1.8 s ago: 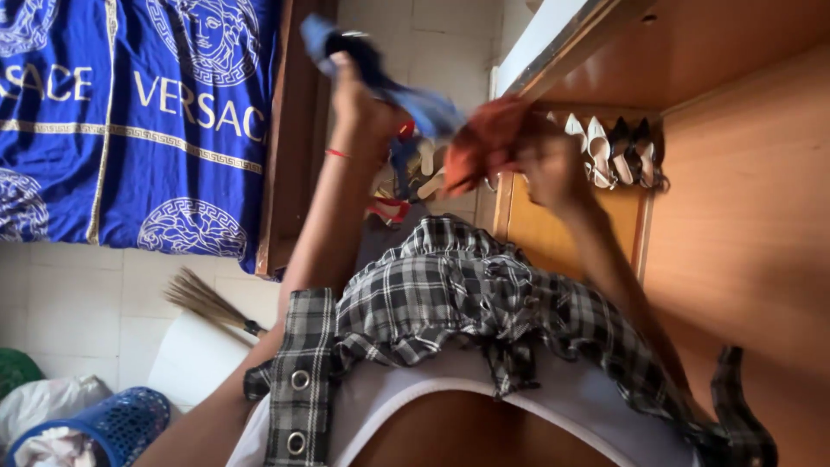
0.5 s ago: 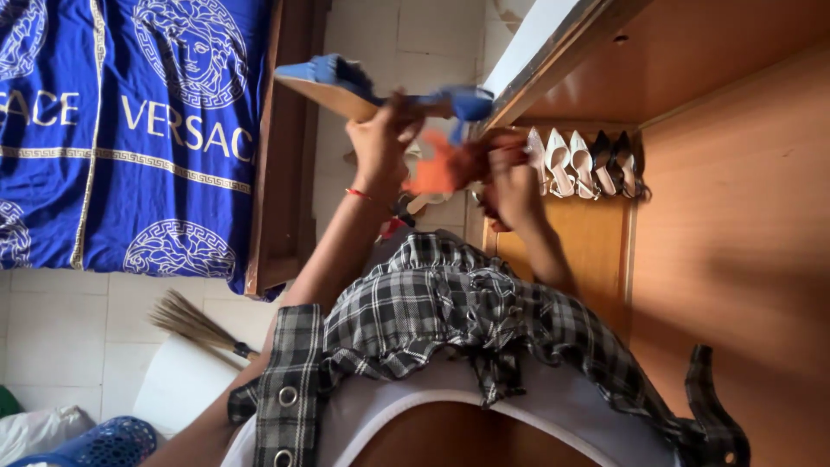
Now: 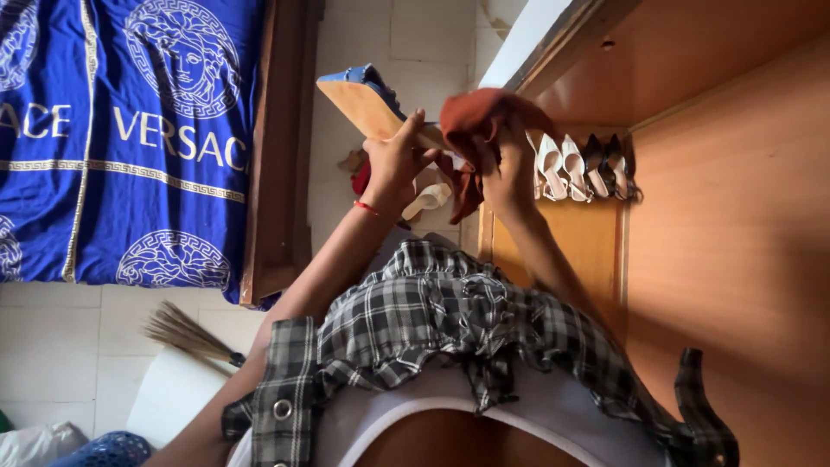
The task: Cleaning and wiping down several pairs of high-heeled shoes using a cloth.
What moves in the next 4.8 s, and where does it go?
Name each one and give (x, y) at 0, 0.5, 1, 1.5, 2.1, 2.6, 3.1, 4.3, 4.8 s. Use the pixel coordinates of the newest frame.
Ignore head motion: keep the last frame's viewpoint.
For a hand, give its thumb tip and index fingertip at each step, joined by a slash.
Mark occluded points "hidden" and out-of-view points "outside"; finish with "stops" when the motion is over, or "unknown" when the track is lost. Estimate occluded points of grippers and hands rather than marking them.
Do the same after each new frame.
blue high-heeled slingback shoe: (393, 121) (399, 119) (413, 110) (406, 121) (447, 151) (440, 173) (438, 167) (398, 190) (468, 237)
rust-red cloth: (482, 130) (506, 149) (478, 142) (455, 191) (512, 146) (501, 114) (524, 160) (423, 132) (523, 206)
left hand: (419, 112)/(421, 123) (392, 110)/(400, 115) (425, 114)/(415, 113) (400, 108)/(407, 112) (438, 175)/(444, 115) (448, 191)/(460, 141) (402, 209)/(430, 155) (379, 225)/(394, 162) (437, 272)/(472, 216)
right hand: (470, 138)/(473, 118) (534, 119)/(538, 115) (450, 172)/(462, 128) (454, 170)/(456, 153) (547, 100)/(565, 86) (454, 153)/(440, 119) (553, 76)/(554, 76) (421, 163)/(414, 154) (546, 191)/(547, 178)

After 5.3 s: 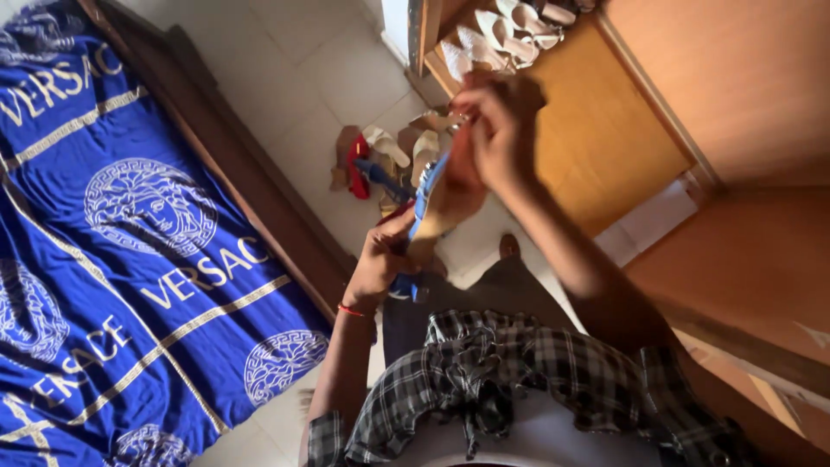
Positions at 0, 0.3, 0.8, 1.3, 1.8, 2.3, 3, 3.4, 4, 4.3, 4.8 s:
blue high-heeled slingback shoe: (434, 214) (474, 190) (547, 198) (439, 156) (384, 132) (405, 123) (322, 143) (359, 117) (401, 127) (376, 148) (362, 147)
rust-red cloth: (467, 156) (607, 99) (596, 113) (477, 177) (436, 174) (476, 187) (450, 173) (385, 134) (375, 123) (360, 136) (418, 232)
left hand: (414, 273)/(424, 201) (455, 259)/(467, 196) (544, 225)/(554, 160) (401, 177)/(424, 148) (405, 154)/(355, 119) (380, 165)/(357, 148) (332, 158)/(334, 123) (357, 156)/(392, 133) (384, 156)/(405, 141) (344, 160)/(399, 138) (308, 157)/(368, 129)
right hand: (483, 120)/(462, 103) (619, 70)/(619, 48) (558, 145)/(563, 113) (495, 209)/(476, 201) (444, 165)/(434, 147) (461, 187)/(428, 164) (446, 143)/(439, 134) (405, 164)/(402, 128) (354, 148)/(358, 101) (381, 158)/(378, 128) (428, 217)/(404, 227)

